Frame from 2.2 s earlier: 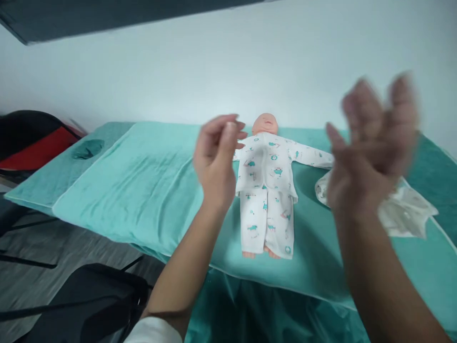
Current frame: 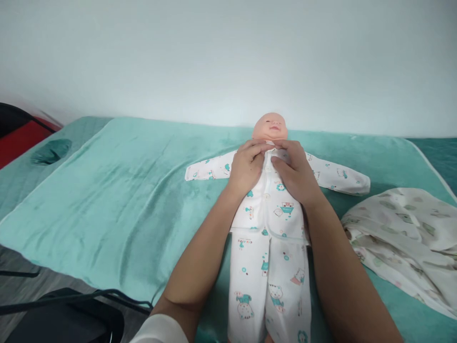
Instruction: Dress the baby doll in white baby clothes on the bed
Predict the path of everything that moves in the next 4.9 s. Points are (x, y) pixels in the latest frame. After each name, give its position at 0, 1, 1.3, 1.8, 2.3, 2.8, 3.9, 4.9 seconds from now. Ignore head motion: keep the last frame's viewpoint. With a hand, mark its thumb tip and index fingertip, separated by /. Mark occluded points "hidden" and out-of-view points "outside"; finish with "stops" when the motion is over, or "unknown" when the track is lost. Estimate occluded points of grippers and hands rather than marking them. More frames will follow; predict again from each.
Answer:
left hand: (261, 152)/(277, 150) (260, 153)/(272, 153) (260, 152)/(273, 151) (260, 152)/(272, 151) (261, 152)/(270, 143) (266, 173)/(267, 171) (268, 174)/(272, 167) (273, 182)/(272, 184)
right hand: (275, 160)/(272, 146) (276, 161)/(274, 147) (276, 160)/(275, 147) (276, 161)/(274, 147) (278, 158)/(276, 148) (276, 163)/(278, 160) (281, 181)/(270, 176) (283, 178)/(281, 179)

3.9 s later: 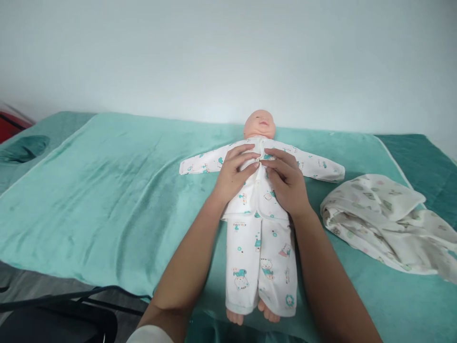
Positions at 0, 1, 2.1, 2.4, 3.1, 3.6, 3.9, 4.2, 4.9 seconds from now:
white baby shirt with teal print: (259, 181) (261, 181) (259, 177) (259, 177) (261, 178) (260, 178) (261, 179) (293, 173) (238, 148)
left hand: (259, 164)/(262, 158) (263, 169)/(262, 172) (259, 186)/(253, 186) (256, 186)/(253, 187) (263, 189)/(265, 174) (259, 183)/(257, 184) (264, 183)/(258, 185) (205, 146)/(204, 150) (228, 152)/(229, 152)
right hand: (270, 169)/(260, 165) (271, 166)/(270, 167) (261, 179)/(259, 187) (261, 182)/(257, 188) (264, 176)/(265, 179) (257, 183)/(264, 184) (268, 176)/(271, 179) (311, 159)/(313, 156) (276, 142)/(271, 140)

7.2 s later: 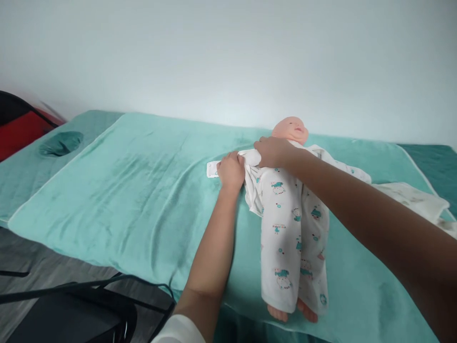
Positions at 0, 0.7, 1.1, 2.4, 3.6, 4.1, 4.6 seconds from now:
baby doll: (290, 192) (302, 194) (307, 197) (337, 199) (315, 197) (305, 201) (334, 211)
white baby shirt with teal print: (251, 181) (257, 185) (258, 187) (331, 170) (327, 188) (329, 187) (356, 179)
left hand: (238, 156)/(242, 159) (234, 157)/(239, 160) (232, 164)/(228, 149) (311, 162)/(317, 158) (297, 155)/(304, 150) (306, 164)/(310, 155) (286, 153)/(283, 150)
right hand: (261, 164)/(258, 154) (261, 156)/(262, 151) (266, 152)/(266, 148) (330, 164)/(327, 160) (346, 165)/(341, 159) (359, 167)/(363, 154) (310, 167)/(303, 161)

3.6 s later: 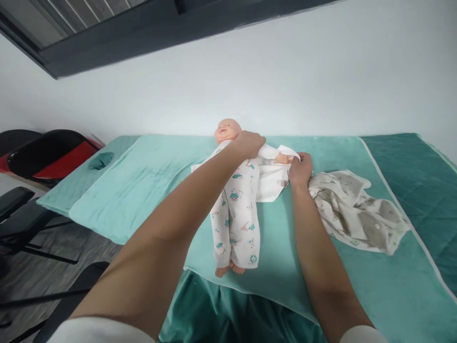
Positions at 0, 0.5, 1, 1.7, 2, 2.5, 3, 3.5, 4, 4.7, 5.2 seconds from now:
baby doll: (236, 181) (240, 187) (235, 166) stops
white baby shirt with teal print: (273, 178) (277, 179) (278, 167) stops
white baby pants with teal print: (236, 212) (236, 212) (236, 213) (237, 218) (234, 218) (233, 214) (236, 222) (239, 218) (238, 195) (238, 206) (238, 211)
left hand: (250, 155)/(260, 150) (263, 161)/(269, 154) (235, 153)/(236, 151) (244, 162)/(240, 168) (240, 157)/(236, 164) (235, 151)/(233, 157) (226, 184)/(224, 196) (226, 187)/(220, 185) (229, 164)/(225, 164) (230, 191)/(223, 194) (230, 188)/(224, 191)
right hand: (296, 159)/(295, 155) (305, 160)/(309, 148) (256, 163)/(253, 159) (238, 177)/(246, 165) (240, 168)/(252, 177) (246, 184)/(259, 180) (248, 180)/(267, 182) (252, 173)/(263, 181) (250, 174)/(256, 164) (251, 179)/(262, 184) (251, 199)/(257, 195)

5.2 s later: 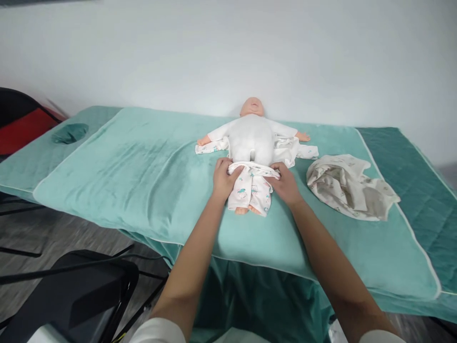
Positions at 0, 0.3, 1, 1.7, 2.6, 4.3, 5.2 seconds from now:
baby doll: (251, 143) (251, 143) (251, 143) (251, 143) (251, 143) (251, 145) (171, 131)
white baby pants with teal print: (251, 188) (250, 186) (249, 188) (246, 195) (244, 224) (214, 190) (214, 190)
left hand: (241, 167)/(235, 169) (241, 166)/(235, 169) (238, 187)/(234, 194) (236, 195)/(232, 201) (187, 136)/(179, 137) (243, 148)/(246, 150) (161, 133)/(166, 140)
right hand: (265, 176)/(270, 173) (258, 182)/(265, 178) (263, 181)/(264, 179) (251, 214)/(261, 206) (268, 113)/(275, 132) (250, 114)/(266, 104) (183, 110)/(196, 105)

